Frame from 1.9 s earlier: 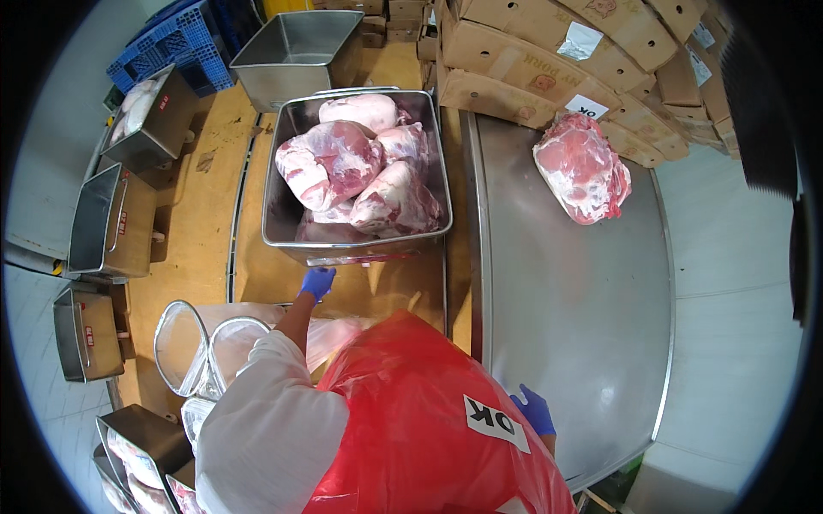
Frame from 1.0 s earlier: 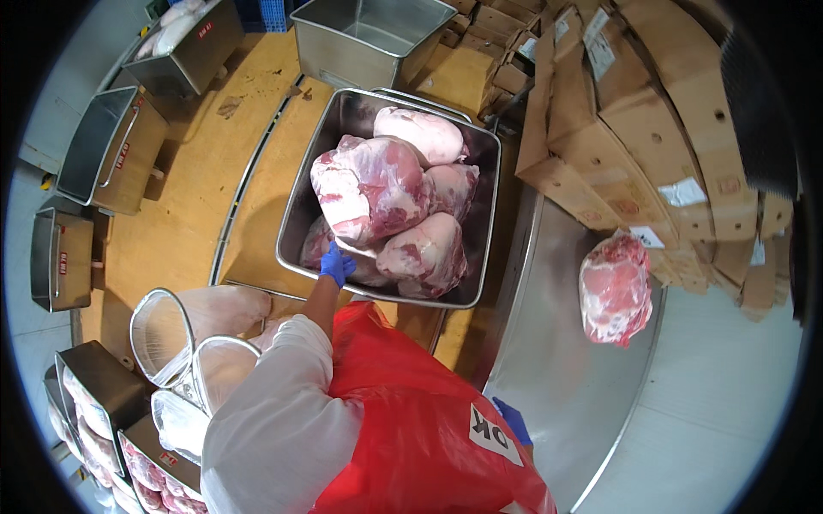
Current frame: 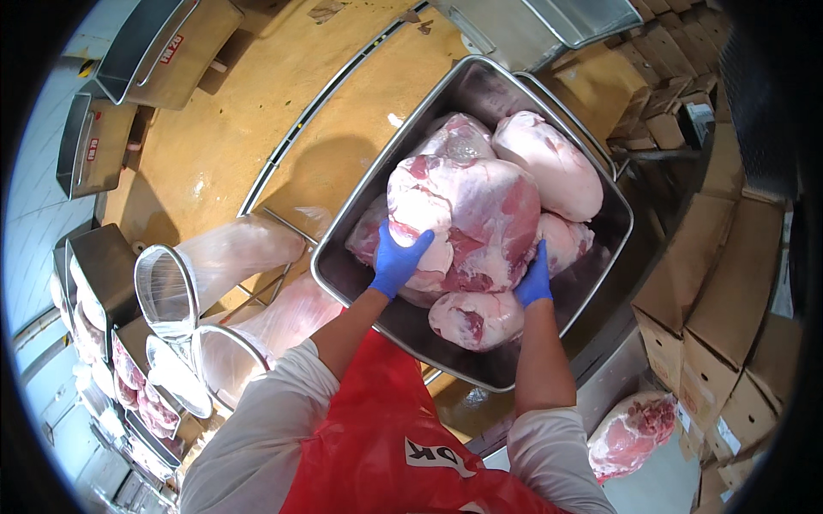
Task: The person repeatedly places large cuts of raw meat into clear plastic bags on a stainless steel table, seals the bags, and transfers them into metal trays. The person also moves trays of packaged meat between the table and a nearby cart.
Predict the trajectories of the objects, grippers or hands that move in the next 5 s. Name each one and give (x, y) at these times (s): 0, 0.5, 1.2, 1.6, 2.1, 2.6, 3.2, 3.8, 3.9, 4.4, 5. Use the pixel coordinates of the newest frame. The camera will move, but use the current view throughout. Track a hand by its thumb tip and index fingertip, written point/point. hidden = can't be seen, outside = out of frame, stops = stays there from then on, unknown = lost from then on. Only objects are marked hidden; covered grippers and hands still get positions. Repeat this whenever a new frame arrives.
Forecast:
large raw pork leg: (463, 221) (450, 216) (398, 240) (391, 272) hidden hidden hidden hidden hidden (379, 296) (379, 296)
left hand: (429, 237)/(393, 217) (382, 208)/(374, 213) (398, 261)/(383, 213) (452, 295)/(458, 258) (483, 441)/(504, 436) (439, 458)/(447, 458) (420, 476)/(420, 475) (368, 493)/(373, 491) (363, 495)/(368, 493) (356, 506)/(357, 505) (355, 499)/(357, 496)
right hand: (541, 241)/(517, 234) (520, 243)/(511, 233) (430, 372)/(442, 345) (447, 474)/(455, 466) (339, 443)/(337, 439) (300, 406)/(294, 397) (281, 409)/(276, 398) (255, 400)/(252, 391) (252, 406)/(250, 399) (263, 446)/(261, 440) (330, 470)/(328, 465)

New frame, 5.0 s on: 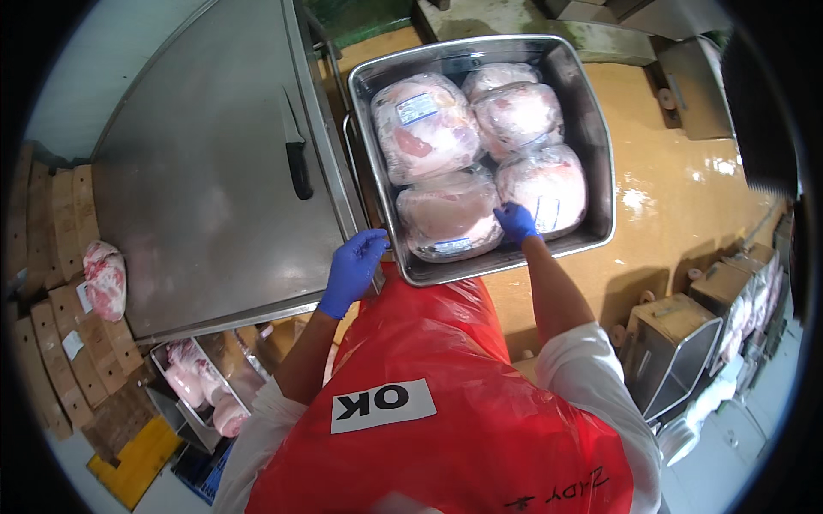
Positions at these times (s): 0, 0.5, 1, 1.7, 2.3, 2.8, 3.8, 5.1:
large pork cut with pale skin: (449, 216) (455, 218) (451, 222) (451, 232) (457, 238) (461, 235) (526, 234) (207, 275)
clear plastic wrap: (449, 216) (455, 218) (451, 222) (451, 232) (457, 238) (461, 235) (526, 234) (207, 275)
left hand: (380, 245)/(383, 235) (424, 207)/(405, 196) (417, 198)/(404, 196) (431, 212)/(407, 215) (431, 213)/(406, 228) (426, 207)/(397, 219) (482, 206)/(493, 219) (195, 302)/(180, 294)
right hand: (492, 212)/(502, 209) (476, 181)/(491, 165) (479, 186)/(481, 186) (497, 195)/(500, 200) (499, 227)/(505, 234) (510, 258)/(522, 268) (561, 281)/(572, 289) (251, 288)/(261, 290)

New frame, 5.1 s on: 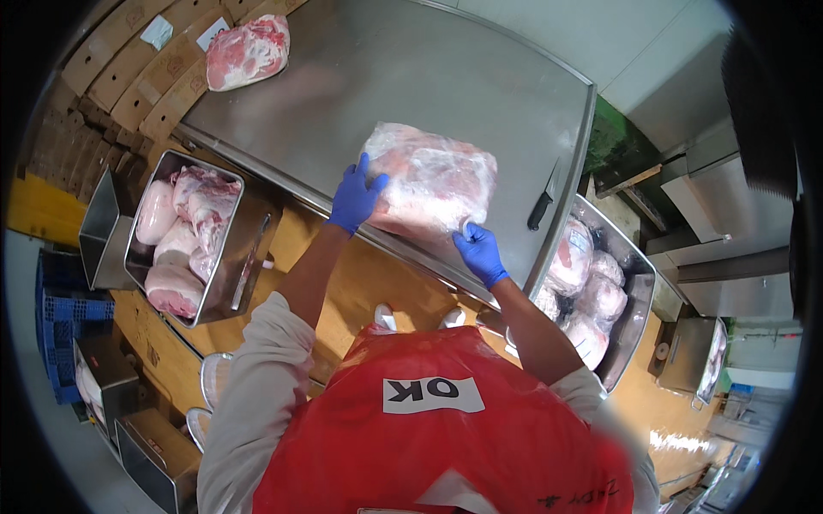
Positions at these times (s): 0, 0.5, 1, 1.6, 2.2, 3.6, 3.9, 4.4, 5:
large pork cut with pale skin: (428, 182) (424, 163) (437, 172) (449, 157) (447, 158) (445, 163) (454, 148) (464, 151) (463, 160)
clear plastic wrap: (428, 182) (428, 159) (495, 169) (500, 208) (468, 181) (381, 176) (390, 161) (456, 192) (436, 203)
left hand: (387, 180)/(365, 155) (385, 163)/(366, 141) (402, 164)/(372, 140) (469, 200)/(476, 172) (466, 164)/(467, 169) (295, 206)/(293, 221) (354, 168)/(334, 170) (439, 131)/(443, 125) (311, 124)/(307, 122)
right hand: (458, 234)/(466, 244) (452, 183)/(468, 171) (572, 169)/(568, 173) (605, 225)/(598, 225) (469, 222)/(492, 218) (447, 190)/(466, 163) (462, 136)/(481, 150) (542, 234)/(543, 239) (540, 267)/(535, 270)

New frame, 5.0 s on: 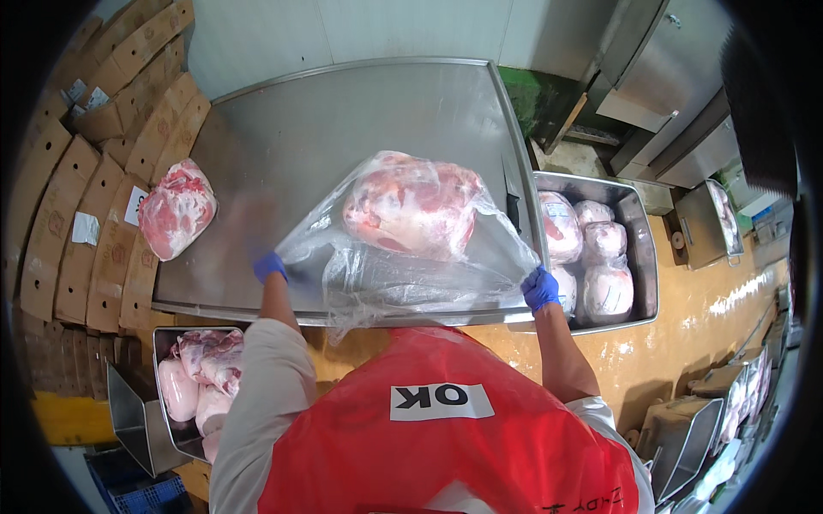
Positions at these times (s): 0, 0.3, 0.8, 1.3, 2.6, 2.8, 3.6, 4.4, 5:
large pork cut with pale skin: (413, 206) (413, 206) (401, 209) (405, 158) (410, 153) (410, 153) (410, 153) (408, 165) (446, 114)
clear plastic wrap: (409, 261) (412, 276) (408, 264) (414, 236) (414, 243) (420, 237) (417, 250) (405, 215) (341, 244)
left hand: (256, 255)/(251, 254) (368, 270)/(344, 249) (381, 257)/(384, 251) (340, 263)/(346, 261) (366, 281)/(361, 276) (385, 237)/(373, 209) (388, 242)/(392, 255) (366, 172)/(380, 173) (251, 273)/(260, 269)
right hand: (528, 254)/(527, 260) (462, 253)/(466, 245) (457, 236)/(451, 238) (499, 223)/(499, 224) (407, 170)/(404, 166) (405, 232)/(398, 235) (459, 237)/(478, 231) (435, 194)/(423, 192) (361, 227)/(362, 232)

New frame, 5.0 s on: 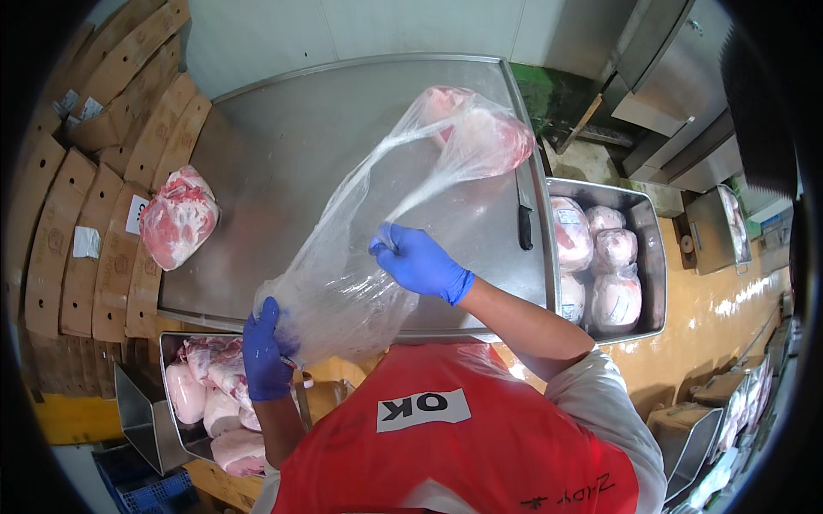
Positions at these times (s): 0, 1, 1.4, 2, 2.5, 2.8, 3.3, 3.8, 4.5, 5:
large pork cut with pale skin: (476, 132) (434, 255) (415, 253) (410, 189) (420, 204) (423, 218) (438, 232) (438, 225) (438, 225) (440, 239)
clear plastic wrap: (360, 270) (412, 301) (404, 283) (411, 291) (404, 283) (428, 270) (462, 279) (414, 260) (433, 296) (436, 309)
left hand: (269, 297)/(277, 290) (393, 283)/(406, 286) (409, 294)/(390, 258) (406, 323)/(408, 311) (393, 324)/(387, 316) (408, 296)/(404, 269) (422, 264)/(416, 248) (296, 226)/(286, 227) (380, 266)/(372, 257) (398, 292)/(398, 289)
right hand: (381, 252)/(382, 256) (409, 299)/(404, 291) (414, 240)/(406, 247) (420, 314)/(415, 316) (430, 228)/(426, 213) (466, 227)/(465, 222) (538, 288)/(538, 287) (565, 280)/(560, 280) (500, 272)/(511, 272) (482, 296)/(479, 280)

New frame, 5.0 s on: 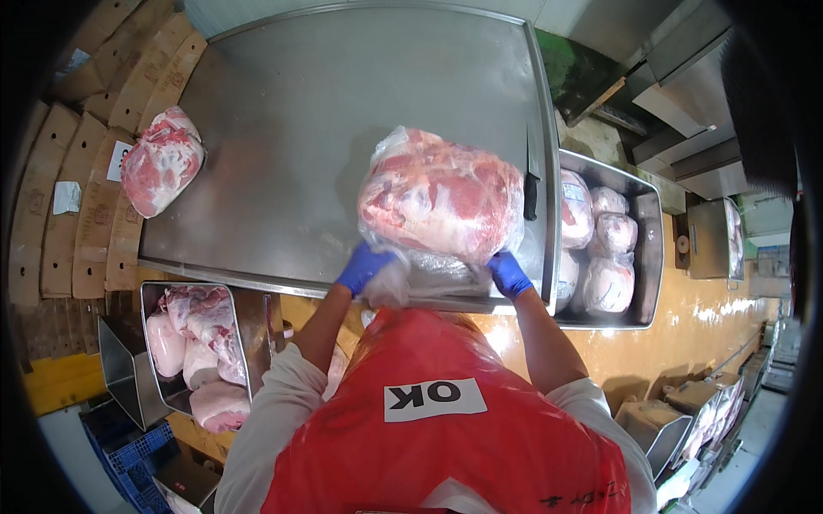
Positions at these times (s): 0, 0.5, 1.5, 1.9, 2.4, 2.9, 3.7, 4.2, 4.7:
large pork cut with pale skin: (440, 197) (437, 152) (441, 112) (441, 112) (441, 112) (441, 112) (435, 163) (441, 147) (482, 86)
clear plastic wrap: (427, 270) (434, 150) (424, 220) (436, 213) (415, 203) (422, 204) (414, 277) (430, 240) (400, 205)
left hand: (388, 249)/(388, 245) (389, 128)/(400, 126) (404, 231)/(415, 229) (449, 277)/(460, 230) (382, 199)/(345, 185) (389, 210)/(384, 212) (376, 270)/(384, 269) (407, 195)/(420, 193) (299, 199)/(310, 193)
right hand: (477, 262)/(475, 244) (515, 167)/(510, 164) (413, 269)/(418, 236) (439, 249)/(422, 246) (479, 199)/(483, 202) (473, 176)/(472, 178) (470, 259)/(466, 265) (482, 222)/(474, 218) (492, 194)/(482, 193)

